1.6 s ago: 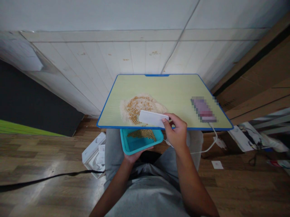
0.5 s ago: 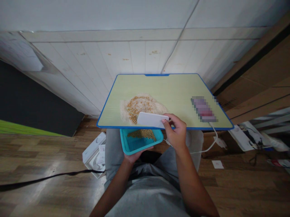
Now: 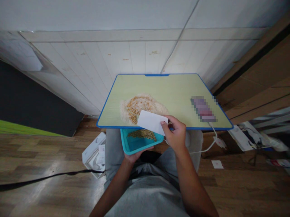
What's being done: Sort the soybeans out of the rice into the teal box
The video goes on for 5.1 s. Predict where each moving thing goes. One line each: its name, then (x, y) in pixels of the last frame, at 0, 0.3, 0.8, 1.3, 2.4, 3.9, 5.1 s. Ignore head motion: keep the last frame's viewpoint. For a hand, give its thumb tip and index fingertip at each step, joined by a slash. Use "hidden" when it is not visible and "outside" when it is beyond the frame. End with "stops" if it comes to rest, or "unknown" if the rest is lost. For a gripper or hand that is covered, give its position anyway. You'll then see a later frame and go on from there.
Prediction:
white flat scraper card: (152, 122) (157, 117) (150, 119) (148, 120) (150, 121) (140, 117) (148, 112)
right hand: (161, 121)/(159, 120) (165, 116)/(163, 116) (158, 119)/(156, 117) (156, 118)/(154, 117) (157, 119)/(156, 119) (146, 118)/(144, 116) (156, 113)/(152, 112)

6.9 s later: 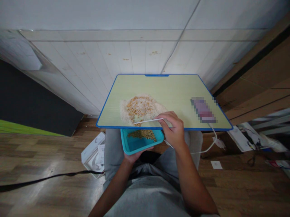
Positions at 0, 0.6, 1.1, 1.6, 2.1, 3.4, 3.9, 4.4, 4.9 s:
white flat scraper card: (149, 121) (151, 121) (153, 120) (154, 122) (159, 122) (157, 125) (153, 124) (157, 120) (154, 120)
right hand: (158, 118)/(153, 121) (160, 119)/(155, 122) (162, 119)/(158, 122) (164, 120)/(159, 123) (167, 121)/(163, 123) (166, 123)/(162, 125) (162, 123)/(158, 124) (167, 120)/(163, 121) (162, 118)/(159, 119)

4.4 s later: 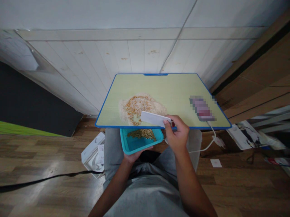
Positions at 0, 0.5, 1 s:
right hand: (165, 119)/(161, 120) (161, 117)/(158, 118) (159, 118)/(155, 119)

